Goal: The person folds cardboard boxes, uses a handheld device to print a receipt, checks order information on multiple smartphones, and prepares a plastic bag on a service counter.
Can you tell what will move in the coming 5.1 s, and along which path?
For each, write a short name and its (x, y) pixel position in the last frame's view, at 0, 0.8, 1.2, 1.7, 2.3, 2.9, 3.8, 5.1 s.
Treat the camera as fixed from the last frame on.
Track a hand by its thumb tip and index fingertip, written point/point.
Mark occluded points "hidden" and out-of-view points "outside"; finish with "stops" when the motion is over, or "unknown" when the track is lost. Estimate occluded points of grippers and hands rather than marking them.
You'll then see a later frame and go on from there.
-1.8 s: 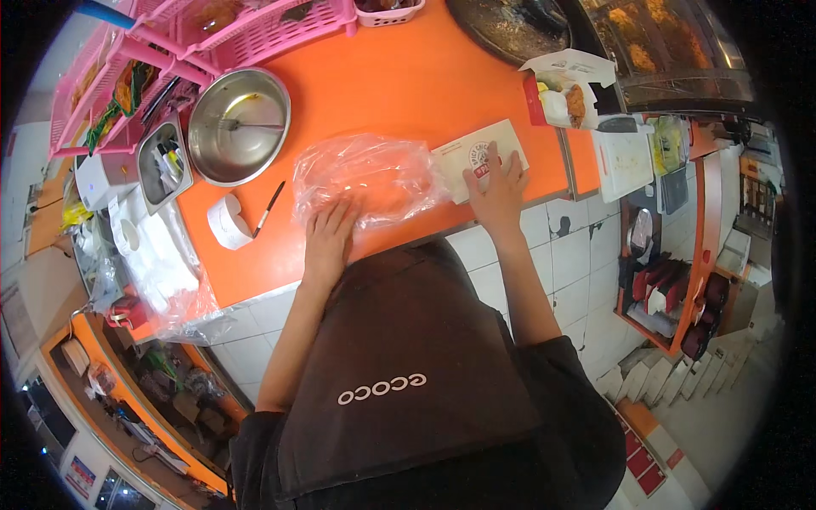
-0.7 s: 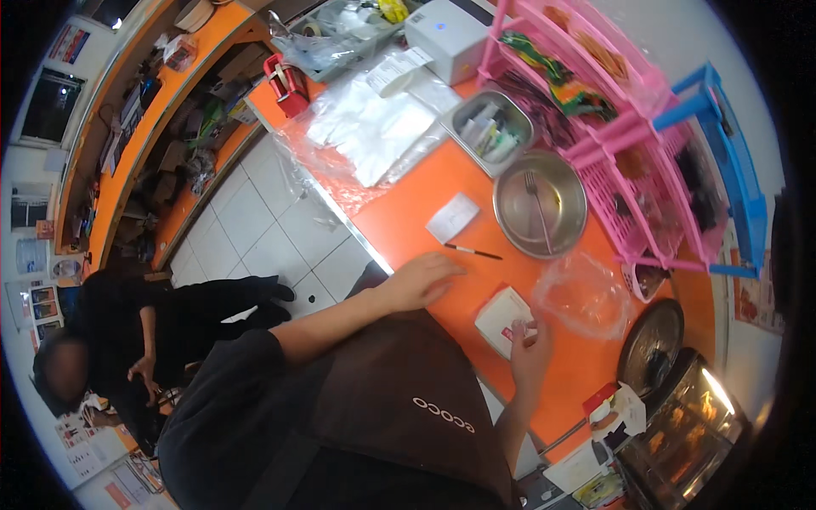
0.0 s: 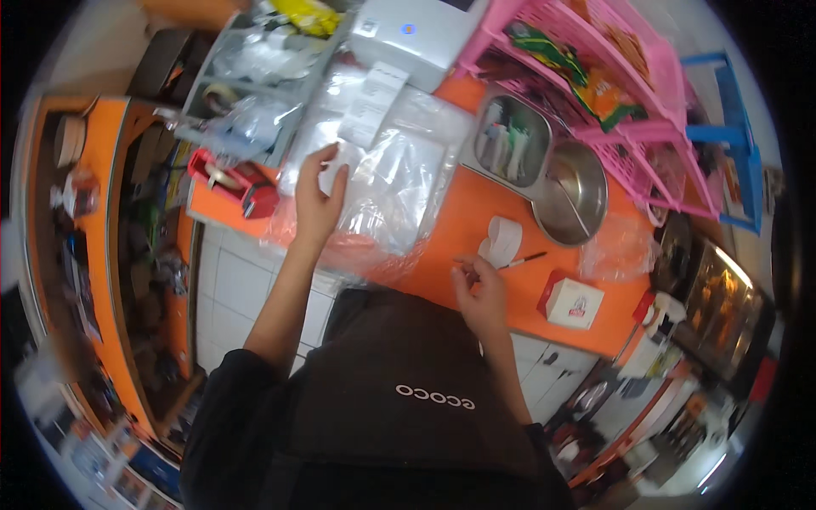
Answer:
left hand: (342, 167)/(334, 147) (360, 120)/(329, 79) (358, 124)/(323, 96) (406, 167)/(359, 144) (398, 167)/(365, 156) (334, 160)/(330, 160) (337, 170)/(340, 171) (391, 347)/(397, 335)
right hand: (453, 269)/(456, 259) (484, 293)/(487, 285) (528, 319)/(529, 312) (592, 361)/(606, 365) (644, 420)/(647, 420) (648, 407)/(650, 408) (565, 344)/(575, 334) (480, 409)/(477, 407)

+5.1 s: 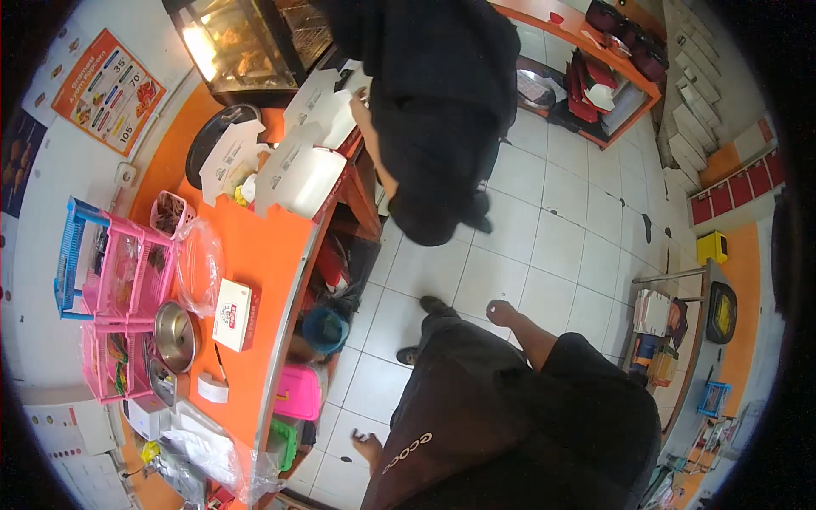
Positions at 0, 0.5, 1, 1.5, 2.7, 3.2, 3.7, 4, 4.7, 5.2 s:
left hand: (366, 434)/(351, 428) (411, 382)/(404, 375) (472, 283)/(463, 276) (451, 336)/(442, 329) (485, 334)/(474, 334) (490, 338)/(480, 337) (494, 338)/(485, 337) (486, 295)/(479, 291) (478, 340)/(471, 340) (463, 361)/(456, 361)
right hand: (488, 313)/(489, 313) (518, 238)/(517, 239) (549, 117)/(550, 114) unknown

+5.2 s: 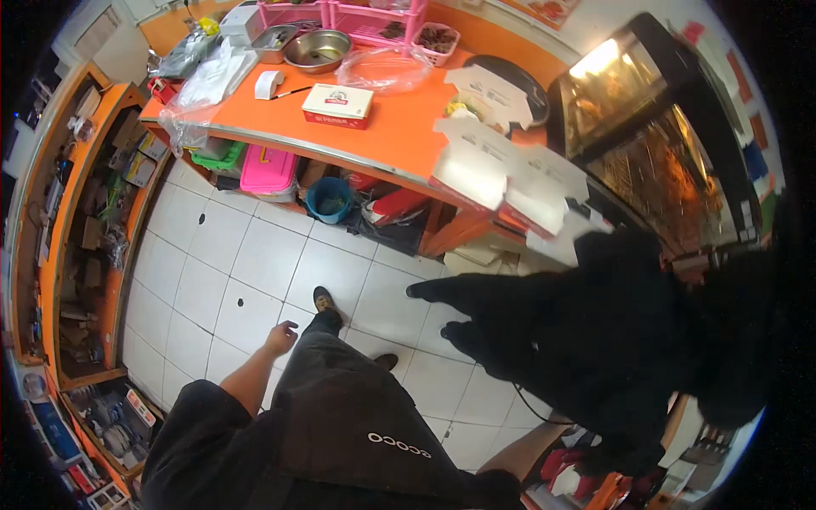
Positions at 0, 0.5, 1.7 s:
left hand: (292, 333)/(293, 326) (263, 267)/(266, 262) (238, 87)/(242, 81)

